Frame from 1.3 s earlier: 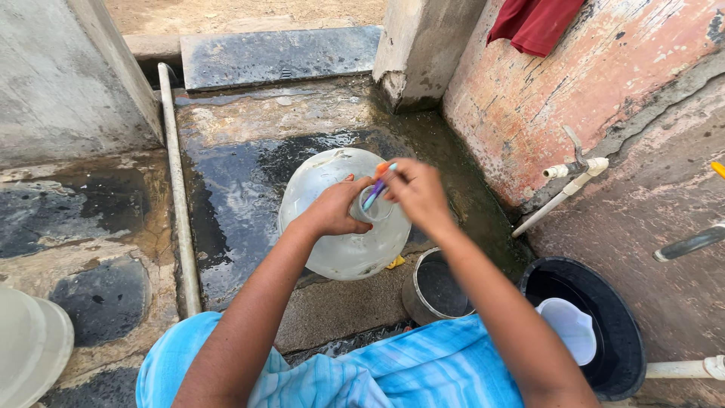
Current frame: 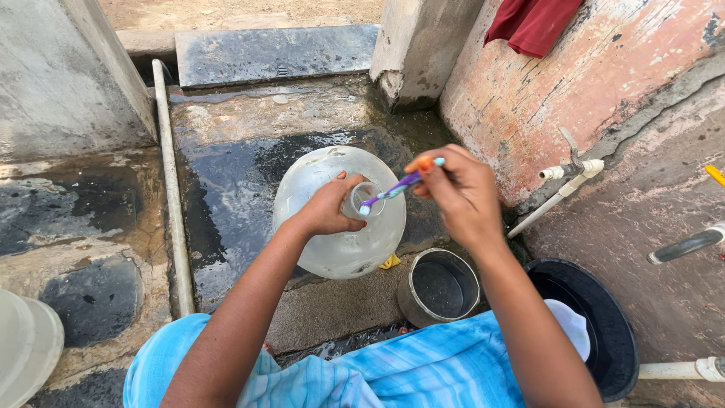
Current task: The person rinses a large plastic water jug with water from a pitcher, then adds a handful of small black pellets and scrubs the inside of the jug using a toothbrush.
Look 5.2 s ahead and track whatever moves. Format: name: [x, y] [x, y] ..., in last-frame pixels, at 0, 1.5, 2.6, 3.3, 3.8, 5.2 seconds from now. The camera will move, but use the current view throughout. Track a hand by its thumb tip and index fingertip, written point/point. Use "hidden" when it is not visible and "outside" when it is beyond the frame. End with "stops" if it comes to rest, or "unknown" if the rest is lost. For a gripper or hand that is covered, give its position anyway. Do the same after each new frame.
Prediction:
purple and teal toothbrush: [401, 186] [377, 188] [376, 187] [389, 182] [383, 189] [370, 192]
right hand: [420, 166]/[408, 173] [387, 165]/[379, 175] [379, 166]/[377, 171] [403, 158]/[395, 169] [389, 169]/[386, 178] [374, 177]/[370, 185]

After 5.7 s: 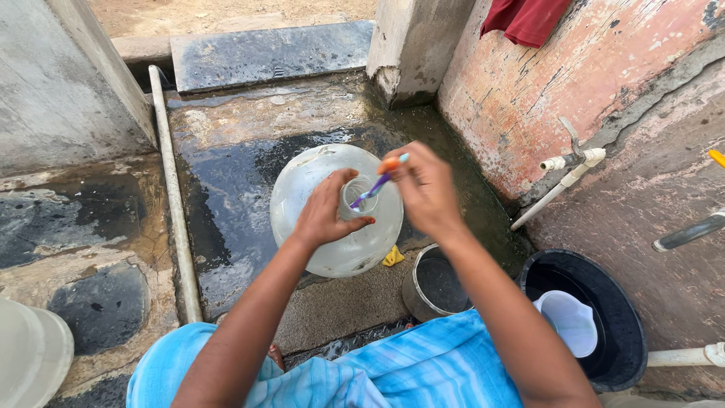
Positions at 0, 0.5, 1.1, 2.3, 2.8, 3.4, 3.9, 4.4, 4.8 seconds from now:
purple and teal toothbrush: [379, 182] [389, 186] [397, 177] [385, 180] [404, 176] [382, 188] [388, 196] [388, 199] [374, 186]
left hand: [365, 220]/[354, 176] [360, 234]/[365, 188] [358, 230]/[360, 189] [359, 227]/[361, 187] [360, 226]/[360, 187] [360, 222]/[359, 182] [358, 222]/[357, 184] stops
right hand: [390, 164]/[383, 174] [401, 165]/[391, 173] [418, 153]/[408, 158] [403, 160]/[395, 165] [430, 152]/[417, 160] [399, 173]/[392, 177] [403, 182]/[399, 186] [406, 186]/[398, 189] [381, 165]/[377, 177]

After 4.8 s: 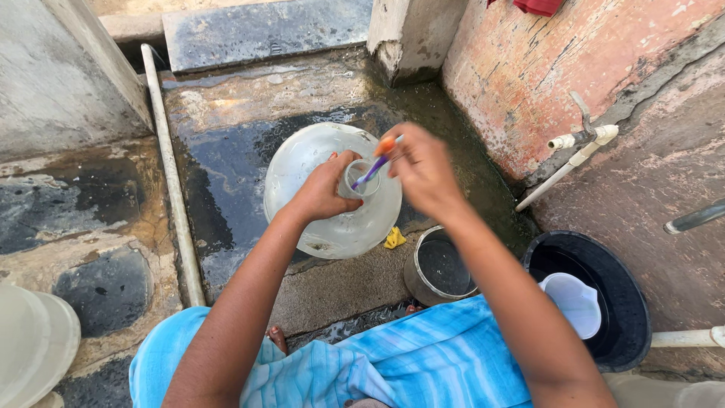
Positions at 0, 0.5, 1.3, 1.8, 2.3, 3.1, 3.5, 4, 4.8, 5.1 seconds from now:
purple and teal toothbrush: [377, 164] [363, 176] [383, 176] [383, 175] [352, 196] [374, 183] [369, 181] [370, 183] [383, 174] [364, 177]
left hand: [359, 205]/[359, 166] [348, 209]/[359, 170] [343, 215]/[359, 176] [344, 215]/[359, 177] [346, 218]/[360, 185] [369, 214]/[364, 166] [357, 221]/[364, 172] [349, 217]/[366, 177] [344, 213]/[360, 168] [346, 214]/[359, 167]
right hand: [384, 142]/[381, 154] [369, 157]/[368, 159] [392, 156]/[388, 164] [393, 157]/[387, 161] [354, 190]/[357, 181] [372, 164]/[375, 168] [372, 162]/[371, 165] [368, 163]/[370, 170] [390, 152]/[389, 162] [367, 154]/[365, 160]

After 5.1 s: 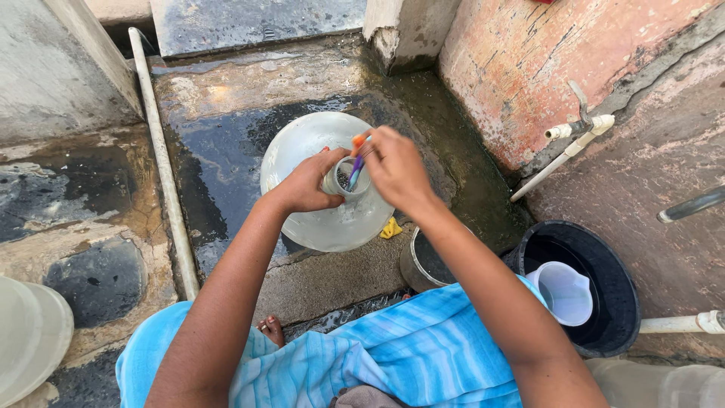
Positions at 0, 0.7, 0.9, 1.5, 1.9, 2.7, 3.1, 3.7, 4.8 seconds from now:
purple and teal toothbrush: [359, 164] [379, 155] [360, 168] [346, 176] [353, 167] [350, 170] [360, 168] [351, 177] [372, 161]
left hand: [340, 202]/[354, 154] [340, 201]/[353, 158] [342, 202]/[355, 157] [347, 204]/[356, 152] [341, 201]/[342, 157] [346, 210]/[347, 146] [348, 211]/[350, 150] [350, 208]/[348, 152] [345, 216]/[357, 167]
right hand: [363, 141]/[361, 147] [388, 132]/[385, 141] [368, 147]/[369, 152] [351, 157]/[355, 157] [359, 149]/[361, 154] [350, 145]/[356, 153] [368, 153]/[370, 154] [356, 155]/[360, 154] [386, 125]/[380, 142]

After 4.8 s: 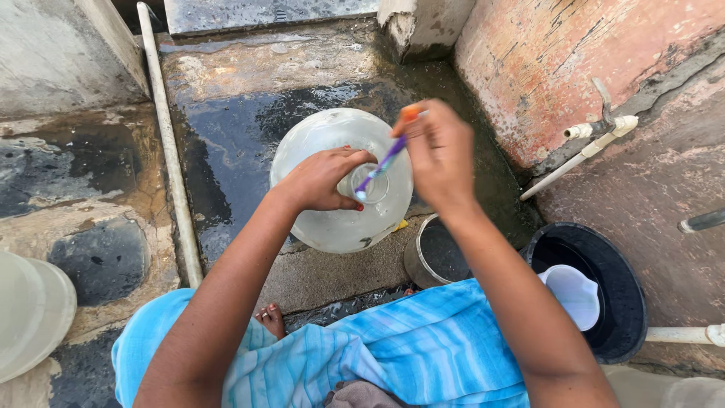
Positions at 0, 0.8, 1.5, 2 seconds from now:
purple and teal toothbrush: [390, 155] [368, 159] [383, 160] [374, 163]
left hand: [358, 210]/[372, 160] [362, 196]/[362, 139] stops
right hand: [407, 119]/[399, 136] [368, 130]/[371, 143] [391, 137]/[390, 148] [379, 137]/[380, 148]

